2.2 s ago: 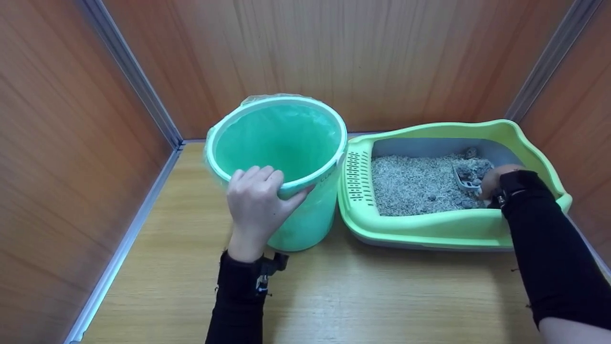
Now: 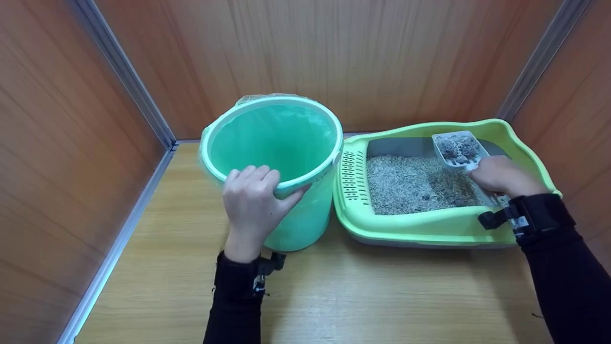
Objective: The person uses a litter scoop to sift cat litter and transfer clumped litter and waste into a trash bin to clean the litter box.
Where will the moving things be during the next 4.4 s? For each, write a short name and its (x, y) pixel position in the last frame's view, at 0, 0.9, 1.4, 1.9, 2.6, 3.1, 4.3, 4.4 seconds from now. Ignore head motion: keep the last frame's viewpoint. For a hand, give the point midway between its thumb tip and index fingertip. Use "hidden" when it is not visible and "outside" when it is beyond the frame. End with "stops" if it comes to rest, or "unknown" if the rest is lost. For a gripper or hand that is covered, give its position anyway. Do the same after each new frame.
pale blue slotted litter scoop: (465, 160) (467, 156) (471, 146) (467, 147) (473, 142) (472, 142) (464, 147) (462, 147)
right hand: (472, 182) (465, 178) (469, 169) (466, 170) (479, 162) (476, 160) (465, 161) (464, 162)

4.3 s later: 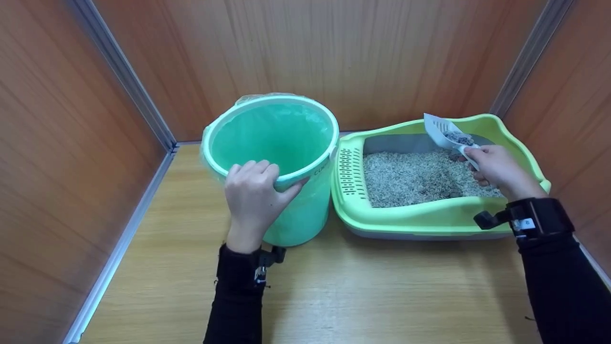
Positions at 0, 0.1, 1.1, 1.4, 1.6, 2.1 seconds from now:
pale blue slotted litter scoop: (456, 141) (454, 141) (465, 142) (464, 138) (458, 125) (405, 91)
right hand: (457, 154) (456, 155) (468, 159) (467, 153) (458, 141) (415, 112)

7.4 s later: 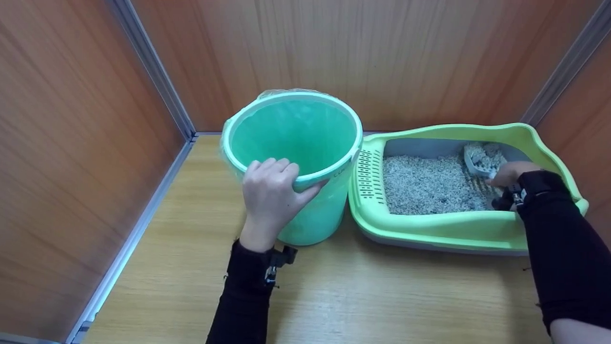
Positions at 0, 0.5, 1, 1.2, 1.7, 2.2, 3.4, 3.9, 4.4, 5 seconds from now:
pale blue slotted litter scoop: (488, 167) (494, 167) (492, 165) (490, 158) (493, 159) (499, 145) (498, 151) (486, 160) (477, 163) (480, 162)
right hand: (493, 187) (495, 191) (496, 189) (496, 182) (499, 183) (496, 172) (501, 176) (492, 180) (486, 181) (476, 179)

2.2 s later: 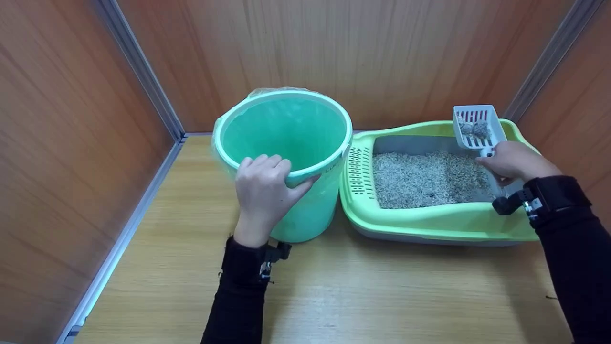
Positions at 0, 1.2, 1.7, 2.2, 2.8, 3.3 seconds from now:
pale blue slotted litter scoop: (483, 140) (482, 146) (471, 155) (462, 157) stops
right hand: (481, 166) (485, 170) (477, 174) (471, 175) (462, 173) (459, 173)

